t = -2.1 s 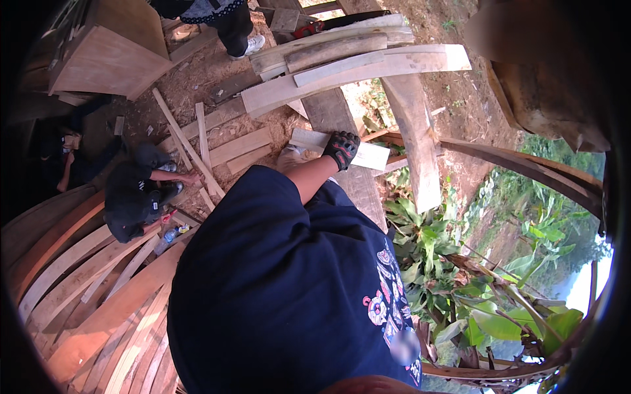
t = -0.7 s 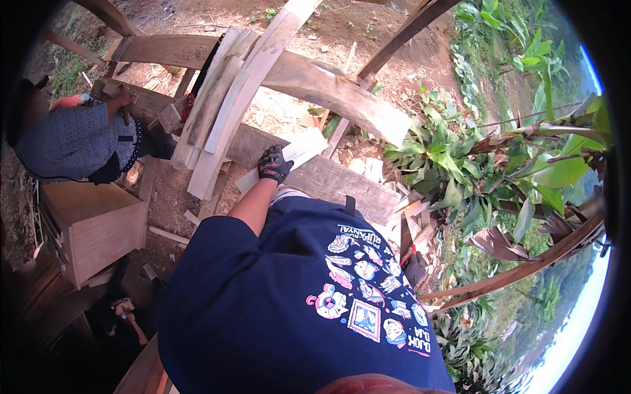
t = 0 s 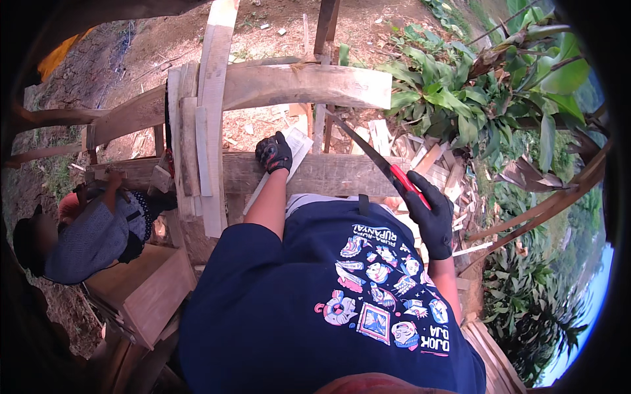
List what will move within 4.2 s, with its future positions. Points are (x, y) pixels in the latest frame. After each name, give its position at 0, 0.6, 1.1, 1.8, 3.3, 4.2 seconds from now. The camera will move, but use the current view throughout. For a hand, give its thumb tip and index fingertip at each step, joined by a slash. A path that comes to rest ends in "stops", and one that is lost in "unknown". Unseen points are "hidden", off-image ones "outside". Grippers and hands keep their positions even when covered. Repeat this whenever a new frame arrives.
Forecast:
hand saw with red handle: (383, 164) (322, 151) (326, 154) (321, 149) (306, 141) (421, 173)
wide pale wooden plank: (294, 153) (272, 188) (270, 190) (271, 191) (272, 193) (297, 154)
right hand: (410, 195)/(412, 176) (341, 172)/(340, 154) (349, 173)/(346, 158) (352, 177)/(346, 159) (326, 154)/(319, 141) (446, 209)/(449, 196)

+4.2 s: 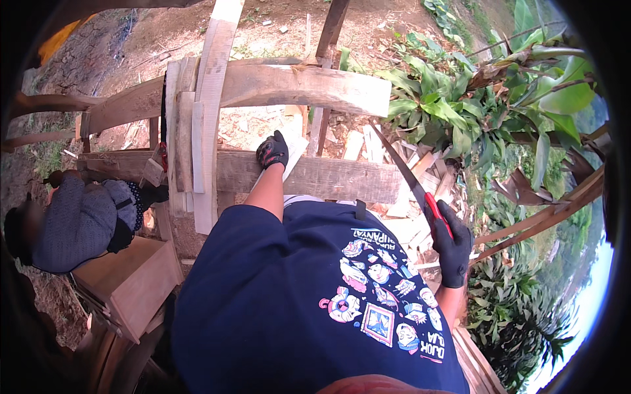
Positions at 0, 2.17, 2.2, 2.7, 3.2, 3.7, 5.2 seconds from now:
hand saw with red handle: (414, 184) hidden hidden hidden (422, 210) (435, 182) (320, 164)
wide pale wooden plank: (291, 155) hidden hidden (271, 263) (288, 159) (289, 156) (267, 198)
left hand: (276, 132)/(273, 142) (425, 167)/(423, 130) (434, 194)/(440, 147) (419, 373)/(484, 337) (293, 175)/(268, 153) (292, 175)/(271, 158) (252, 151)/(240, 161)
right hand: (436, 221)/(440, 209) (401, 241)/(397, 244) (402, 239)/(398, 243) (418, 234)/(414, 237) (434, 215)/(432, 215) (446, 204)/(452, 192) (351, 193)/(347, 168)

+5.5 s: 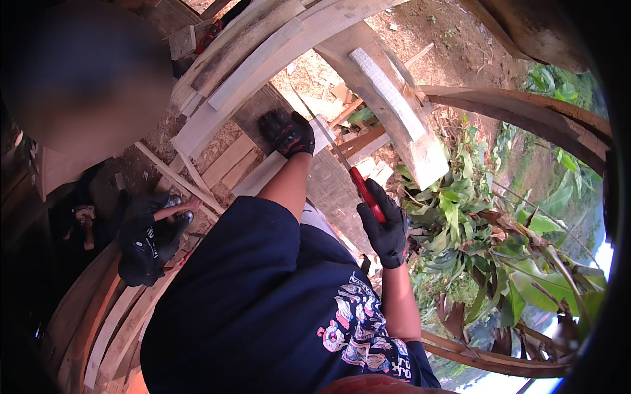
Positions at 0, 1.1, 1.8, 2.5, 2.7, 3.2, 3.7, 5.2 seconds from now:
hand saw with red handle: (345, 163) (338, 145) (352, 164) (358, 174) (362, 168) (327, 134) (324, 129) (359, 186)
right hand: (360, 211)/(371, 187) (359, 184)/(362, 174) (365, 191)/(369, 180) (381, 213)/(384, 202) (388, 217)/(390, 205) (350, 164)/(354, 155) (346, 154)/(349, 144) (382, 249)/(393, 221)

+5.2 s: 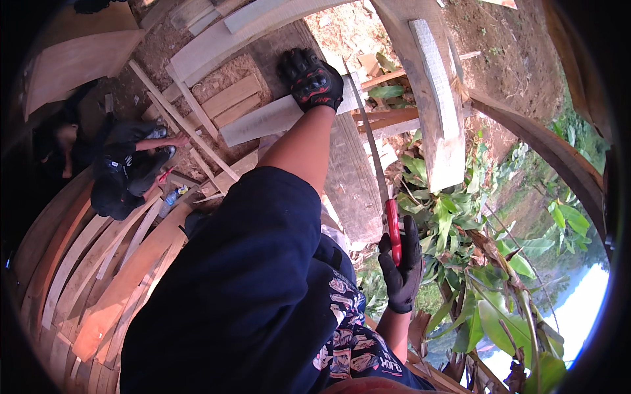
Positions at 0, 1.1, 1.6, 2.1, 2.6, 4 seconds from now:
hand saw with red handle: (378, 167) (346, 79) (378, 143) (350, 82) (354, 81) (376, 135)
right hand: (384, 247)/(403, 219) (353, 122)/(360, 91) (392, 203)/(404, 175) (369, 130)/(378, 107) (355, 127)/(364, 101) (391, 194)/(401, 166)

